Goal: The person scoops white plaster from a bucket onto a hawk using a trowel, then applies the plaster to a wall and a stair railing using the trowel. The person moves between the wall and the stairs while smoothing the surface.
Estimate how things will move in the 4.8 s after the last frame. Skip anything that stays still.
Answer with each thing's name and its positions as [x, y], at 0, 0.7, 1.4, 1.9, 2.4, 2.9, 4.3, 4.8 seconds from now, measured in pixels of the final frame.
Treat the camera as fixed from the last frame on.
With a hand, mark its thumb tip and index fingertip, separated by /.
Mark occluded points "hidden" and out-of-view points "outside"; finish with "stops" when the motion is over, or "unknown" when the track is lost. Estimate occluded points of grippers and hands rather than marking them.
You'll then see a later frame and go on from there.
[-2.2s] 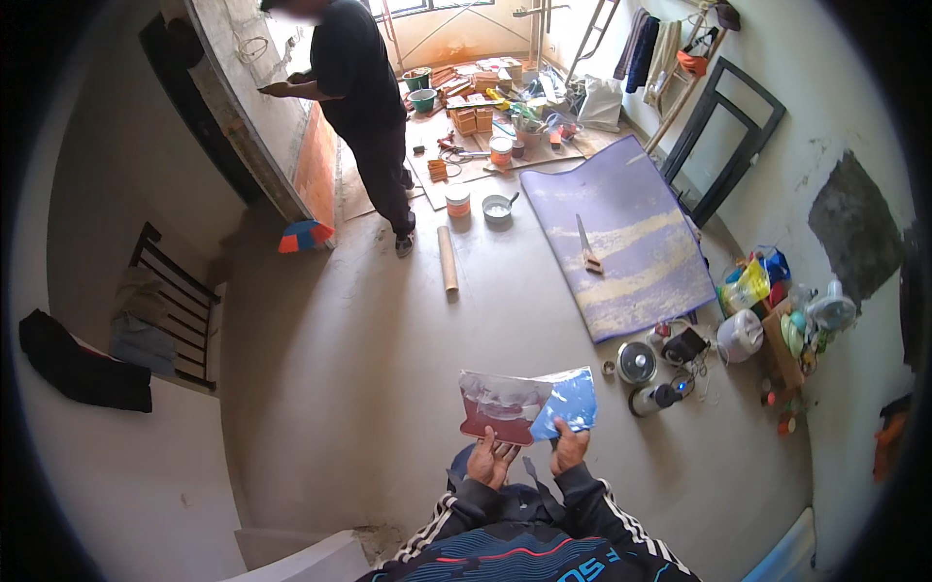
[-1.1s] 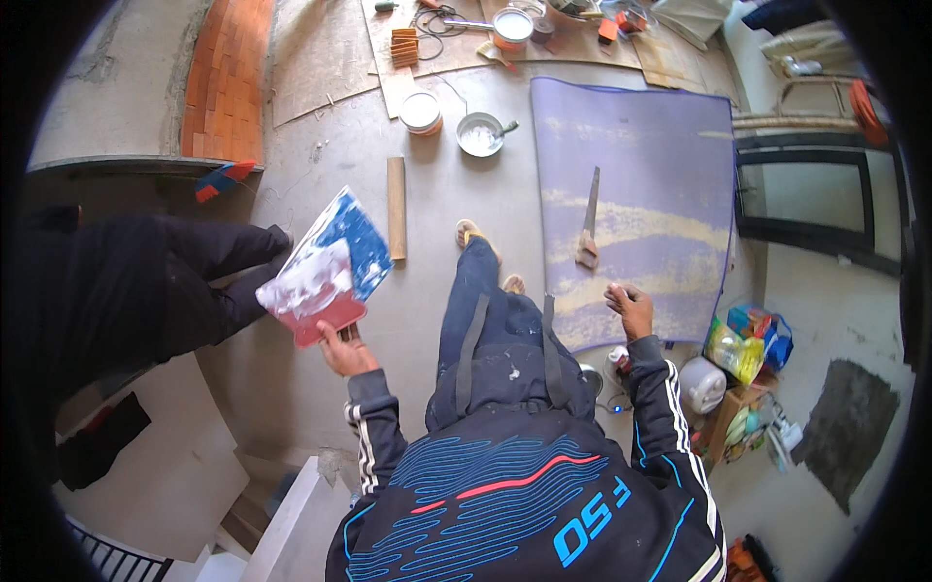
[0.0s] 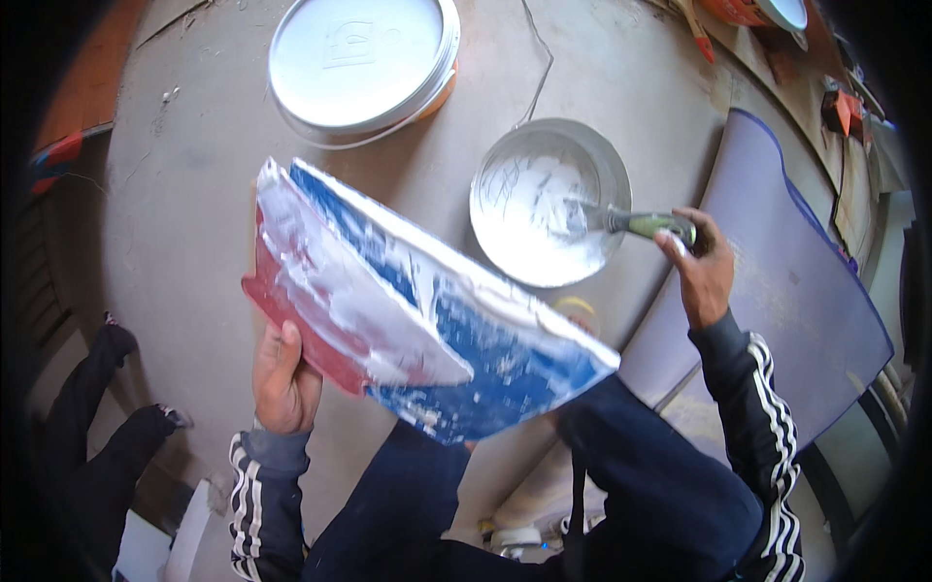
red plastic plaster scraper: [338, 298] [410, 330] [414, 328] [438, 315] [396, 294] hidden [398, 287] [403, 288]
blue plastic plaster scraper: [473, 332] [494, 344] [499, 346] [521, 354] [446, 332] hidden [467, 292] [474, 293]
putty knife with green and black handle: [623, 221] [568, 186] [559, 254] [579, 227] [530, 249] [540, 231] [603, 236] [596, 261]
left hand: [283, 327]/[307, 289] [373, 355]/[378, 329] [376, 347]/[382, 317] [400, 323]/[419, 294] [384, 314]/[410, 287] unknown
right hand: [651, 241]/[668, 221] [575, 239]/[570, 210] [584, 312]/[559, 297] [568, 302]/[564, 285] [545, 336]/[535, 320] [566, 330]/[558, 315] [613, 293]/[631, 272] [613, 289]/[629, 270]

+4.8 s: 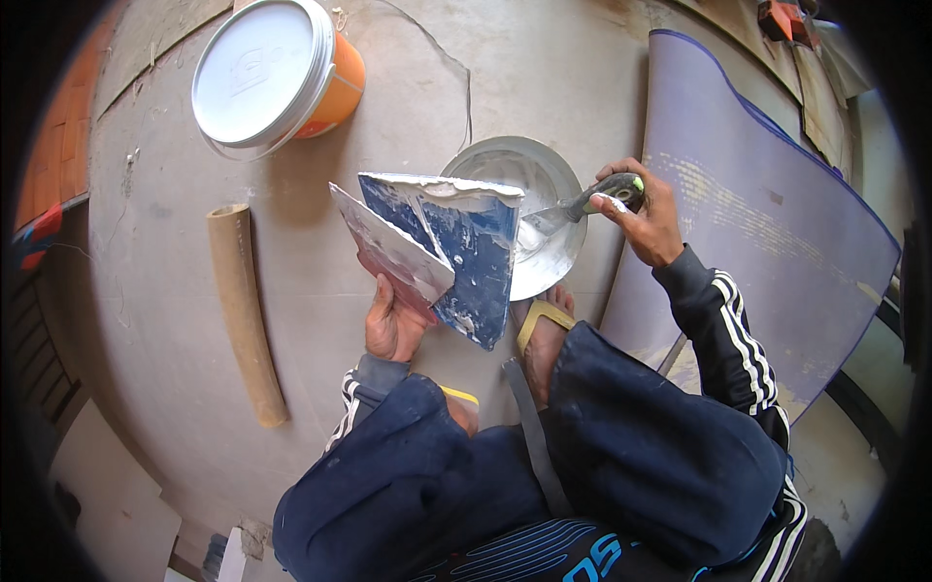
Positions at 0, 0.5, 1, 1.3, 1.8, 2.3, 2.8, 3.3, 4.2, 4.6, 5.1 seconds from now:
red plastic plaster scraper: [392, 254] [396, 255] [393, 260] [356, 293] [418, 281] [420, 300] [404, 295] [328, 339] [318, 316] [333, 293] [334, 297]
blue plastic plaster scraper: [463, 245] [469, 244] [471, 229] [434, 270] [500, 301] [496, 298] [494, 297] [394, 342] [354, 300] [365, 260] [387, 249]
putty knife with green and black handle: [580, 207] [562, 234] [558, 225] [606, 195] [605, 200] [479, 308] [553, 292] [517, 192] [470, 290] [487, 331] [492, 313]
right hand: [593, 198]/[604, 180] [561, 232]/[574, 215] [585, 205]/[582, 202] [665, 190]/[656, 182] [691, 205]/[675, 176] [556, 336]/[534, 338] [605, 326]/[617, 299] [536, 199]/[541, 171] [499, 301]/[468, 292] [520, 341]/[487, 338] [522, 327]/[493, 306]

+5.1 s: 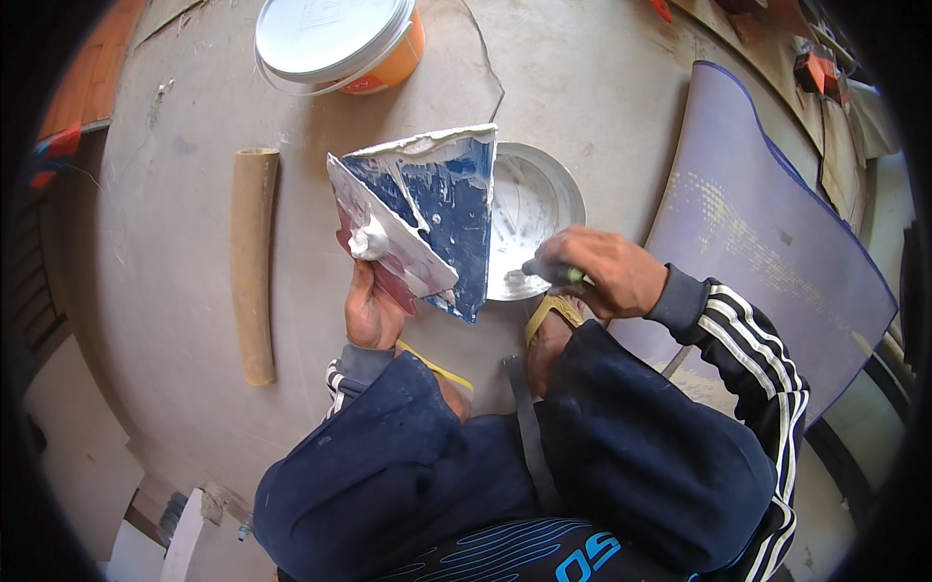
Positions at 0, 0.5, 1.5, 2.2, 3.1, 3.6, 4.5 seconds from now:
red plastic plaster scraper: [383, 240] [384, 240] [383, 236] [391, 231] [398, 228] stops
blue plastic plaster scraper: [444, 204] [439, 203] [442, 192] [453, 182] [474, 183] [479, 180] [488, 174]
putty knife with green and black handle: [545, 271] [525, 212] [498, 257] [520, 284] [543, 222] [557, 225] [576, 209]
right hand: [567, 289]/[550, 262] [550, 259]/[536, 239] [548, 295]/[519, 286] [573, 321]/[552, 317] [560, 242]/[548, 206] [571, 242]/[566, 204] [583, 221]/[596, 184]

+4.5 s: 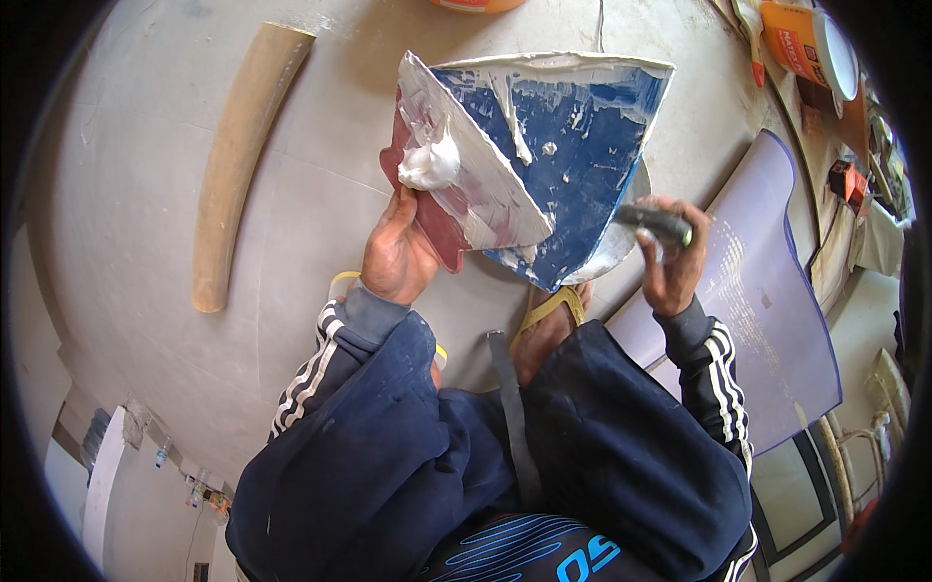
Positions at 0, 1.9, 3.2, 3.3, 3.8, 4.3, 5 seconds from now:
red plastic plaster scraper: [456, 170] [486, 224] [502, 223] [498, 228] [502, 219] [507, 223] [298, 254]
blue plastic plaster scraper: [571, 150] [588, 254] [598, 257] [598, 259] [594, 254] [592, 264] [408, 256]
putty knife with green and black handle: [638, 218] [614, 297] [626, 285] [629, 297] [646, 298] [645, 269] [735, 221]
left hand: [406, 188]/[428, 153] [423, 218]/[445, 210] [441, 211]/[460, 208] [442, 212]/[460, 207] [442, 207]/[460, 202] [447, 208]/[464, 209] [253, 275]/[259, 232]
right hand: [638, 231]/[668, 205] [618, 387]/[693, 391] [637, 363]/[715, 365] [636, 358]/[716, 358] [645, 369]/[721, 376] [646, 373]/[721, 367] [777, 266]/[793, 240]

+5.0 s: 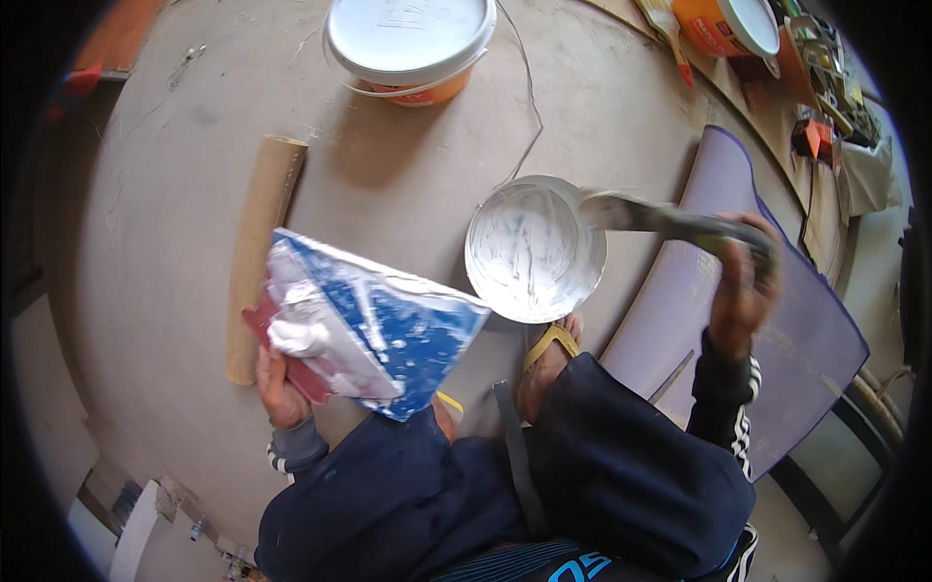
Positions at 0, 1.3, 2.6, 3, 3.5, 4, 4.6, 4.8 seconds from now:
red plastic plaster scraper: [312, 332] [441, 247] [410, 235] [413, 239] [426, 234] [424, 235] [412, 243] [421, 243]
blue plastic plaster scraper: [405, 324] [541, 241] [485, 214] [506, 225] [518, 218] [513, 213] [513, 220] [527, 226]
putty knife with green and black handle: [673, 223] hidden [556, 256] [589, 224] [574, 233] [575, 252] [639, 249] [688, 248]
left hand: [275, 351]/[276, 315] [396, 253]/[419, 224] [381, 251]/[402, 224] [377, 254]/[398, 224] [387, 251]/[407, 221] [383, 253]/[404, 222] [375, 261]/[389, 229] [375, 263]/[388, 235]
right hand: [724, 248]/[735, 217] [578, 240]/[586, 206] [561, 259]/[569, 228] [603, 212]/[610, 184] [554, 256]/[559, 224] [568, 266]/[571, 230] [698, 220]/[684, 208] [760, 240]/[741, 218]

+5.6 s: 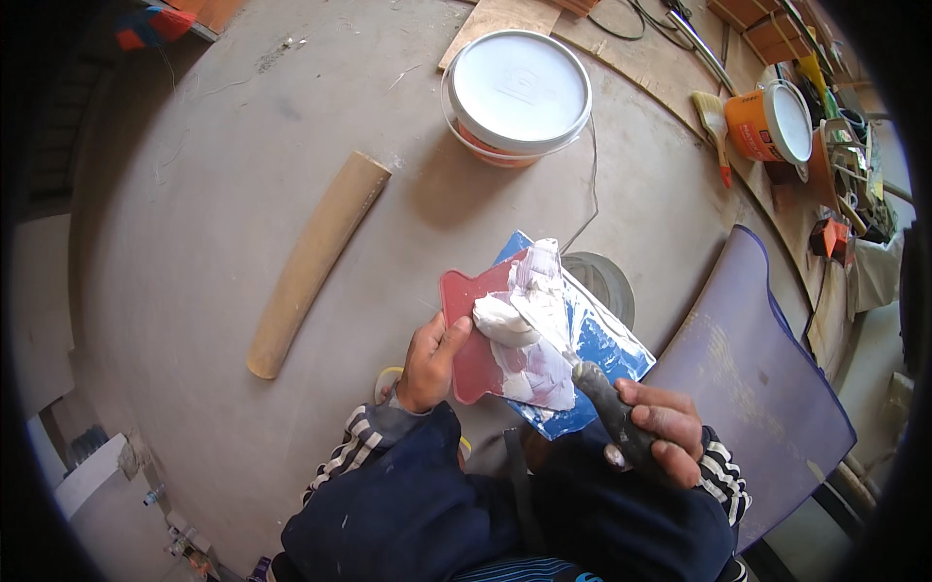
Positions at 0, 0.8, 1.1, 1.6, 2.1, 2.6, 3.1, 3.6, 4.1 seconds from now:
red plastic plaster scraper: [508, 329] [519, 321] [520, 328] [502, 316] [476, 313] [464, 303] [470, 294] [463, 300] [469, 320]
blue plastic plaster scraper: [597, 349] [588, 356] [576, 359] [571, 356] [549, 351] [541, 313] [550, 310] [538, 320] [551, 342]
putty knife with green and black handle: [585, 375] [596, 344] [590, 360] [579, 324] [586, 334] [582, 350] [581, 367] [661, 312] [659, 322]
left hand: [461, 315]/[480, 310] [482, 317]/[499, 311] [478, 320]/[493, 306] [462, 307]/[480, 290] [432, 300]/[454, 281] [422, 300]/[438, 269] [424, 301]/[443, 271] [415, 300]/[433, 285] [426, 313]/[440, 298]
right hand: [604, 434]/[657, 437] [622, 431]/[679, 433] [615, 442]/[675, 429] [616, 378]/[644, 350] [635, 366]/[621, 342] [615, 379]/[612, 360] [617, 391]/[608, 375] [682, 376]/[690, 329] [696, 353]/[675, 350]

